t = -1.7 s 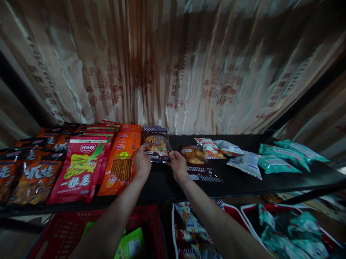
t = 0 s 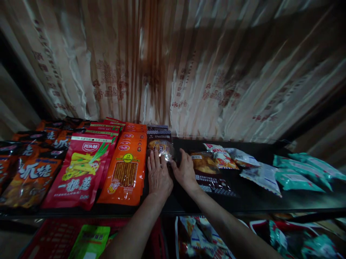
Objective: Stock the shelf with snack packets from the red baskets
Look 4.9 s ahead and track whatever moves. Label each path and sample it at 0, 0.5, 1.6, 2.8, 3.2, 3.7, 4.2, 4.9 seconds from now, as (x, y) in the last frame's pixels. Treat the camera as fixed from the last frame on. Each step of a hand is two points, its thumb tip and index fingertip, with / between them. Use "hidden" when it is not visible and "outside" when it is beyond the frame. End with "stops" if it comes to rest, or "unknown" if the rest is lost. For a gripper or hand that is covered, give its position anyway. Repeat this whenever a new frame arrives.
right hand: (174, 160)/(179, 149) (152, 130)/(150, 129) (151, 128)/(151, 130) (152, 144)/(152, 135) (157, 142)/(157, 137) (160, 142)/(164, 134) (159, 143)/(163, 136) (161, 149)/(164, 141)

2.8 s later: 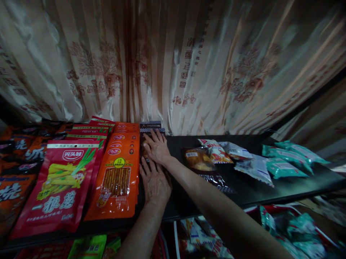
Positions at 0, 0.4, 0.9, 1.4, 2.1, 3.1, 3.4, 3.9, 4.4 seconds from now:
left hand: (164, 173)/(155, 159) (163, 173)/(155, 157) (163, 173)/(156, 158) (161, 174)/(156, 158) (157, 174)/(156, 156) (163, 176)/(159, 161) stops
right hand: (146, 145)/(145, 135) (150, 143)/(151, 136) (154, 142)/(158, 133) (153, 143)/(157, 135) (156, 150)/(158, 140) unknown

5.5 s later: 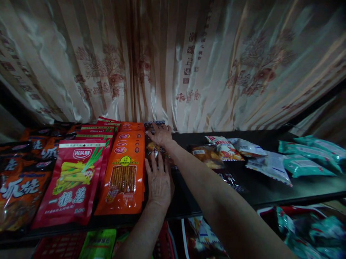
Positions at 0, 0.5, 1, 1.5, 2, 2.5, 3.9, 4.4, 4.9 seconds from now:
brown potato slice snack packet: (158, 149) (159, 149) (159, 150) (159, 149) (160, 149) (160, 149) (161, 156) stops
brown potato slice snack packet: (212, 163) (212, 163) (212, 163) (212, 163) (212, 163) (212, 163) (214, 207) (201, 227) outside
left hand: (166, 172)/(167, 159) (165, 172)/(166, 156) (164, 172)/(166, 156) (167, 172)/(164, 157) (169, 174)/(166, 157) (170, 174)/(166, 159) outside outside outside
right hand: (147, 132)/(154, 124) (148, 132)/(154, 125) (147, 133)/(153, 127) (148, 133)/(149, 128) (144, 141)/(146, 132) (157, 137)/(158, 130) (227, 231)/(229, 216) outside/(269, 252) outside

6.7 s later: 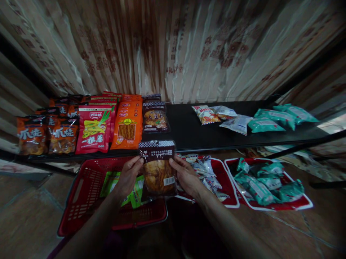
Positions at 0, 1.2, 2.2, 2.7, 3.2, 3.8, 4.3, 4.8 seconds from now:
brown potato slice snack packet: (158, 170) (162, 171) (167, 166) (167, 169) (165, 166) (151, 148) (153, 152) (156, 155)
left hand: (144, 159)/(148, 158) (148, 163)/(148, 161) (155, 174)/(154, 180) unknown
right hand: (170, 160)/(167, 157) (177, 155)/(174, 158) (179, 153)/(180, 153) (180, 152)/(179, 153) (180, 152)/(177, 153) (171, 166)/(172, 164) (173, 169)/(175, 168) (175, 173)/(179, 174)

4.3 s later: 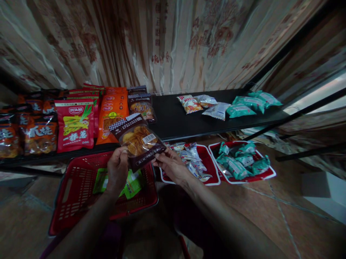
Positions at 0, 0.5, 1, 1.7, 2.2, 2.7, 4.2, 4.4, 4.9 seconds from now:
brown potato slice snack packet: (138, 142) (140, 143) (136, 145) (133, 144) (136, 143) (132, 147) (145, 161) (153, 152) (142, 145)
right hand: (156, 155)/(159, 154) (158, 157)/(162, 159) (155, 158)/(157, 156) (157, 157)/(157, 156) (158, 158)/(161, 156) (159, 157)/(160, 153) (171, 148)/(172, 149) (182, 143)/(183, 143) (166, 164)/(156, 160)

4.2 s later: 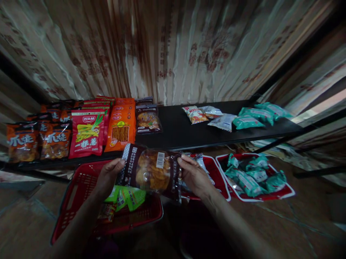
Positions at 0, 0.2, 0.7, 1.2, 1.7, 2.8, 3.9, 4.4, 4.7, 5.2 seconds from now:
brown potato slice snack packet: (151, 171) (159, 162) (149, 155) (140, 159) (137, 159) (154, 177) (147, 172) (146, 169) (146, 169) (149, 170)
left hand: (127, 162)/(128, 165) (127, 158)/(129, 161) (122, 154)/(138, 149) (119, 163)/(129, 158) (121, 156)/(135, 152) (140, 168)/(141, 168) (133, 162)/(137, 161) (134, 163)/(136, 163) stops
right hand: (177, 159)/(178, 159) (188, 154)/(189, 155) (172, 175)/(163, 171) (146, 197)/(135, 193) (139, 198)/(130, 193) (169, 157)/(166, 159) (162, 168)/(160, 163) (161, 165)/(162, 162) (158, 166)/(161, 164) (161, 164)/(166, 167)

